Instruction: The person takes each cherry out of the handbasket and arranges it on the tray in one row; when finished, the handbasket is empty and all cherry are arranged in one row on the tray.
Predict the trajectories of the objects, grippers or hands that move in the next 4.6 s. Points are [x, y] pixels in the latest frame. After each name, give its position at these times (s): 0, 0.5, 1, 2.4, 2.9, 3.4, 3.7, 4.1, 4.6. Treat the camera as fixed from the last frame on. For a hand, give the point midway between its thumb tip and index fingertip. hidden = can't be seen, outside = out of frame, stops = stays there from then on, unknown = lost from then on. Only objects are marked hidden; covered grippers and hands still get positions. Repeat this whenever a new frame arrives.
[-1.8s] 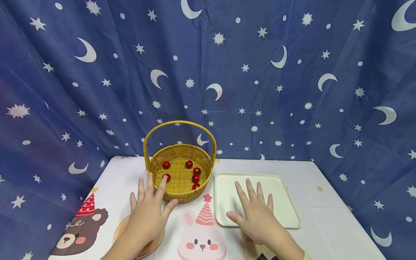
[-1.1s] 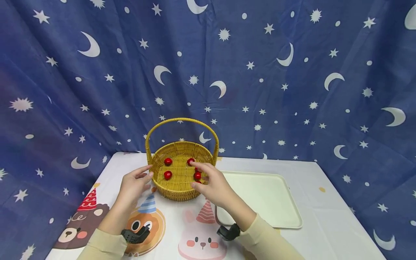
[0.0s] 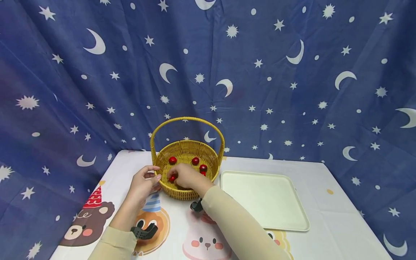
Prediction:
red cherry: [173, 178] [179, 165] [211, 174] [228, 188] stops
red cherry: [202, 184] [202, 184] [202, 184] [202, 184] [202, 184] [195, 186] [191, 187] [188, 184] [193, 175]
right hand: [172, 181] [175, 167] [207, 177] [224, 175] [193, 173] [193, 185] [193, 186] [187, 185] [191, 176]

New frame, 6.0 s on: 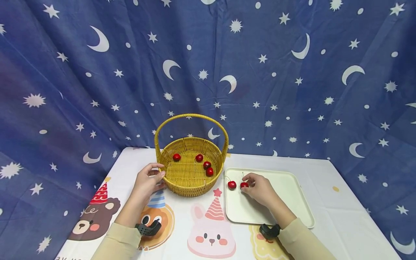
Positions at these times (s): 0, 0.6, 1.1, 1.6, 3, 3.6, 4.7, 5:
red cherry: [207, 165] [207, 165] [207, 165] hidden [234, 173] [255, 185] hidden hidden
right hand: [242, 185] [239, 177] [203, 166] [199, 167] [231, 174] [253, 186] [247, 181] [244, 182]

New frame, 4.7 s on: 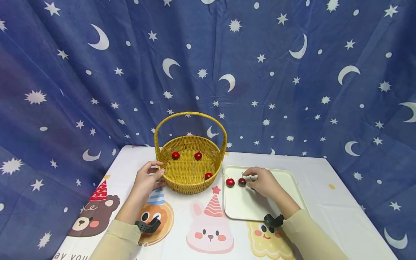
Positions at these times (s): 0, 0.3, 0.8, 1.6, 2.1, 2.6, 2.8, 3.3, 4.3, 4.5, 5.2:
red cherry: [208, 176] [208, 176] [208, 176] [208, 176] [200, 179] [193, 182] [190, 178] [207, 166] [265, 181] [264, 185] [265, 186]
right hand: [245, 179] [242, 180] [243, 172] [197, 167] [198, 179] [194, 182] [190, 180] [204, 168] [262, 181] [263, 185] [263, 185]

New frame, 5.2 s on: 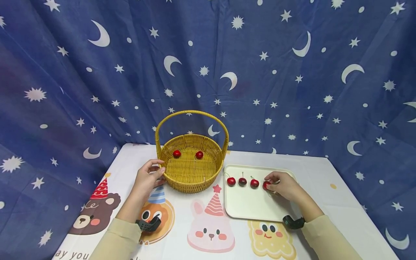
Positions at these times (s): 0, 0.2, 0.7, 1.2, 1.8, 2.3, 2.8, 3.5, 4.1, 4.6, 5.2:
red cherry: [200, 155] [200, 155] [200, 155] [200, 155] [200, 155] [194, 159] [196, 159] [244, 173] [281, 186] stops
right hand: [265, 184] [265, 183] [266, 176] [226, 167] [195, 153] [191, 162] [192, 162] [241, 175] [277, 186] [275, 188] [277, 183]

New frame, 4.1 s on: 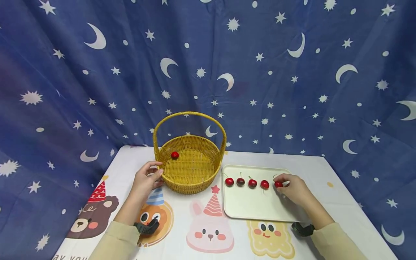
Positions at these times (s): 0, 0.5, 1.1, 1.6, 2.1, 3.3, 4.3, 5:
red cherry: [175, 155] [175, 155] [175, 155] [175, 155] [175, 155] [174, 162] [167, 167] [172, 168]
right hand: [274, 185] [273, 187] [274, 183] [238, 177] [190, 157] [173, 163] [166, 170] [171, 164]

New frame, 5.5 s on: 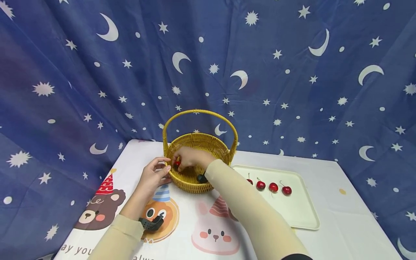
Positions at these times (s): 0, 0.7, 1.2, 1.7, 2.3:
red cherry: [177, 163] [215, 164] [288, 183] [300, 189] [299, 191]
right hand: [176, 168] [211, 167] [282, 182] [298, 190] [298, 192]

